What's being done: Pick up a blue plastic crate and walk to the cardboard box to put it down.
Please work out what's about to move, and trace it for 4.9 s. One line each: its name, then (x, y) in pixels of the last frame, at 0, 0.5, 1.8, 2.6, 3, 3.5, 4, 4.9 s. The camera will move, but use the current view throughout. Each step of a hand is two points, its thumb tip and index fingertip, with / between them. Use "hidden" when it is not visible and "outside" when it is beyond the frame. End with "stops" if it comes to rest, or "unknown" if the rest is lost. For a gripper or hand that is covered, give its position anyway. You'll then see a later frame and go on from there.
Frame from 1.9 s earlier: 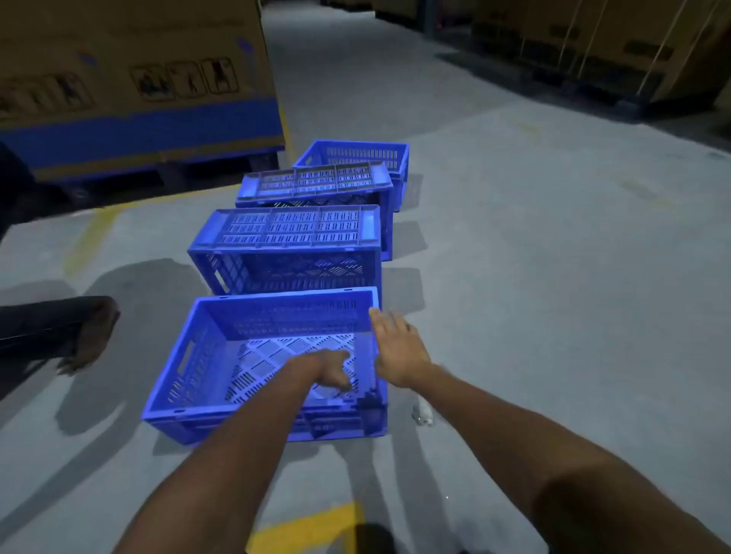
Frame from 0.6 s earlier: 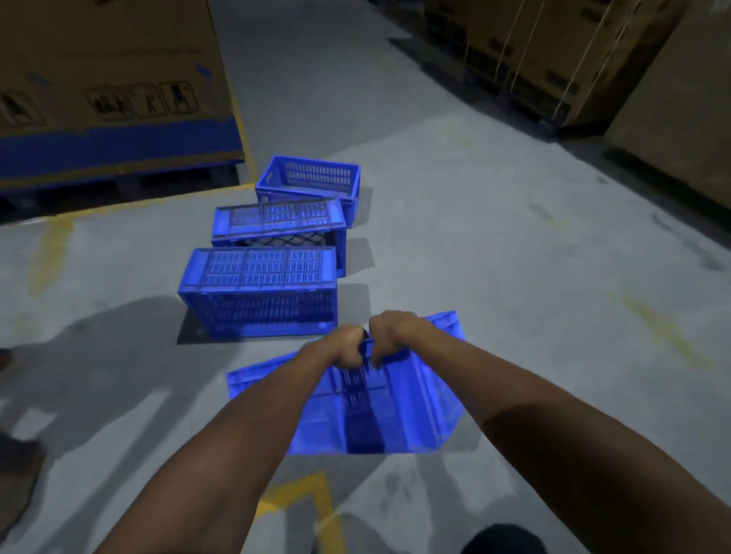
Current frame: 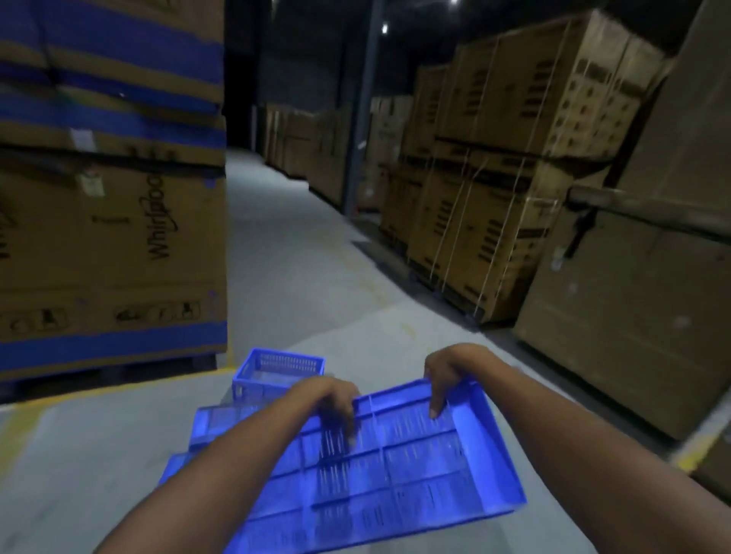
blue plastic crate: (365, 474) (446, 362) (551, 269) (605, 258) (597, 266) (585, 318) (565, 369) (558, 385)
left hand: (349, 447)/(346, 431) (436, 332)/(446, 313) (552, 272)/(547, 261) (605, 261)/(602, 255) (593, 270)/(592, 266) (580, 322)/(578, 318) (560, 372)/(559, 369) (552, 388)/(553, 387)
right hand: (437, 419)/(446, 397) (485, 348)/(509, 331) (572, 273)/(581, 267) (620, 268)/(632, 264) (607, 277)/(614, 275) (592, 329)/(597, 329) (571, 379)/(575, 379) (565, 396)/(567, 396)

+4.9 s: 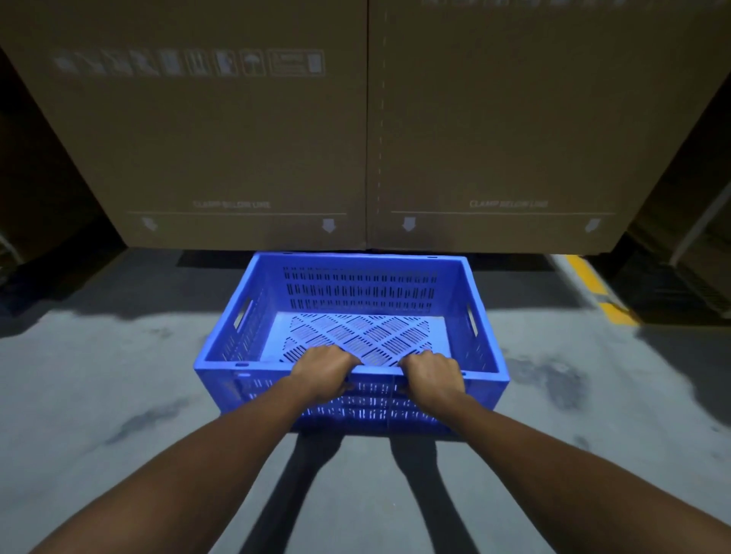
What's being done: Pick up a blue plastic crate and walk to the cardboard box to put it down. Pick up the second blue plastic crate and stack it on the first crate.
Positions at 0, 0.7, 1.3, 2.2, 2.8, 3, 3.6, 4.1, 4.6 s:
blue plastic crate: (354, 340) (355, 349) (332, 358) stops
left hand: (352, 380)/(350, 371) (356, 405)/(355, 367) outside unknown
right hand: (405, 378)/(407, 370) (394, 400)/(405, 382) outside unknown

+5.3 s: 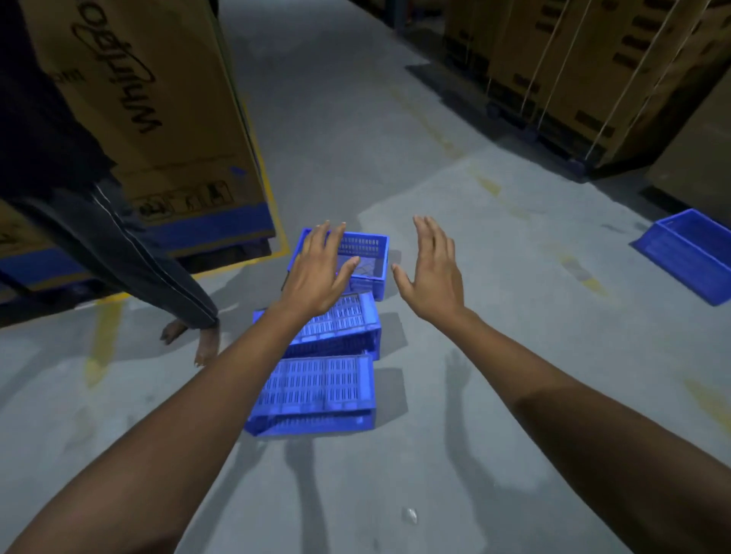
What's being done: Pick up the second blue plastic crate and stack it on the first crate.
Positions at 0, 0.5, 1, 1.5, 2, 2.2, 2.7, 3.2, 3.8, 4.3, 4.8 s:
blue plastic crate: (314, 394) (314, 394) (314, 394) (328, 397) (364, 416) (383, 418) (424, 353) (516, 302) outside outside outside
left hand: (357, 256)/(340, 228) (344, 353)/(331, 331) (343, 403)/(346, 372) (352, 402)/(349, 378) (370, 393)/(377, 382) (377, 379)/(389, 365) (431, 238)/(444, 234) (613, 93)/(642, 105) outside outside outside
right hand: (398, 263)/(421, 220) (357, 352)/(363, 323) (351, 368)/(350, 353) (377, 370)/(371, 359) (403, 372)/(405, 367) (416, 355)/(424, 352) (500, 248)/(489, 252) (626, 111)/(613, 74) outside outside outside

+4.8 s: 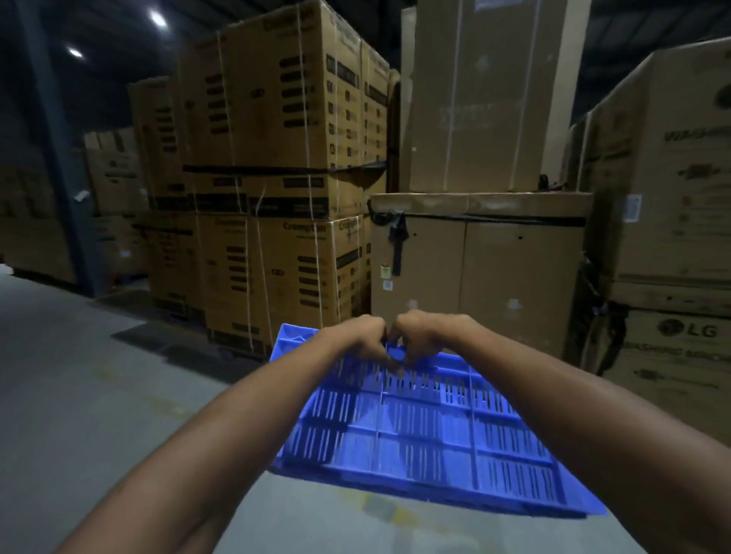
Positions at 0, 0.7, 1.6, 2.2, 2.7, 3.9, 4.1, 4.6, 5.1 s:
blue plastic crate: (423, 423) (407, 311) (408, 285) (442, 273) (444, 308) (409, 384) (408, 384) (424, 384) (443, 387)
left hand: (403, 375)/(381, 356) (400, 303)/(380, 295) (413, 288)/(411, 282) (438, 288)/(434, 283) (439, 322)/(436, 319) (402, 395)/(399, 391) (402, 395)/(399, 391) (420, 398)/(419, 395) (439, 401)/(441, 398)
right hand: (404, 367)/(396, 349) (410, 309)/(422, 306) (426, 294)/(433, 291) (453, 288)/(457, 284) (451, 324)/(456, 321) (416, 391)/(413, 390) (416, 392)/(414, 390) (431, 400)/(434, 398) (451, 405)/(452, 403)

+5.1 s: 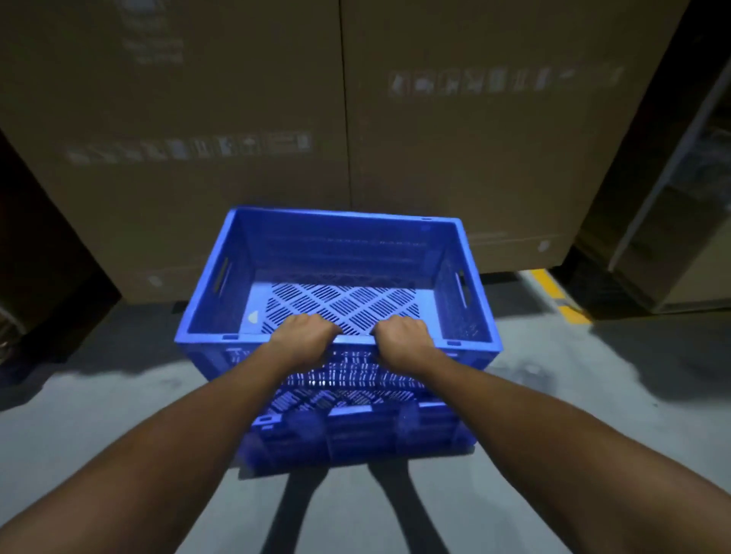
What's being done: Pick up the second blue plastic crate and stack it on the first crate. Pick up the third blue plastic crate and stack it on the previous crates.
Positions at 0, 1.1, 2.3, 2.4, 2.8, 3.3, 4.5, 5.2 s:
blue plastic crate: (340, 303) (197, 334) (310, 322) (322, 321) (353, 319) stops
left hand: (335, 352)/(339, 333) (158, 381)/(154, 366) (294, 364)/(283, 351) (308, 363)/(299, 350) (343, 361)/(334, 350) (379, 342)/(358, 306) (361, 206)/(328, 152) unknown
right hand: (379, 350)/(379, 339) (211, 356)/(203, 345) (344, 351)/(347, 332) (357, 353)/(363, 332) (395, 351)/(400, 337) (370, 359)/(384, 332) (363, 277)/(377, 156) unknown

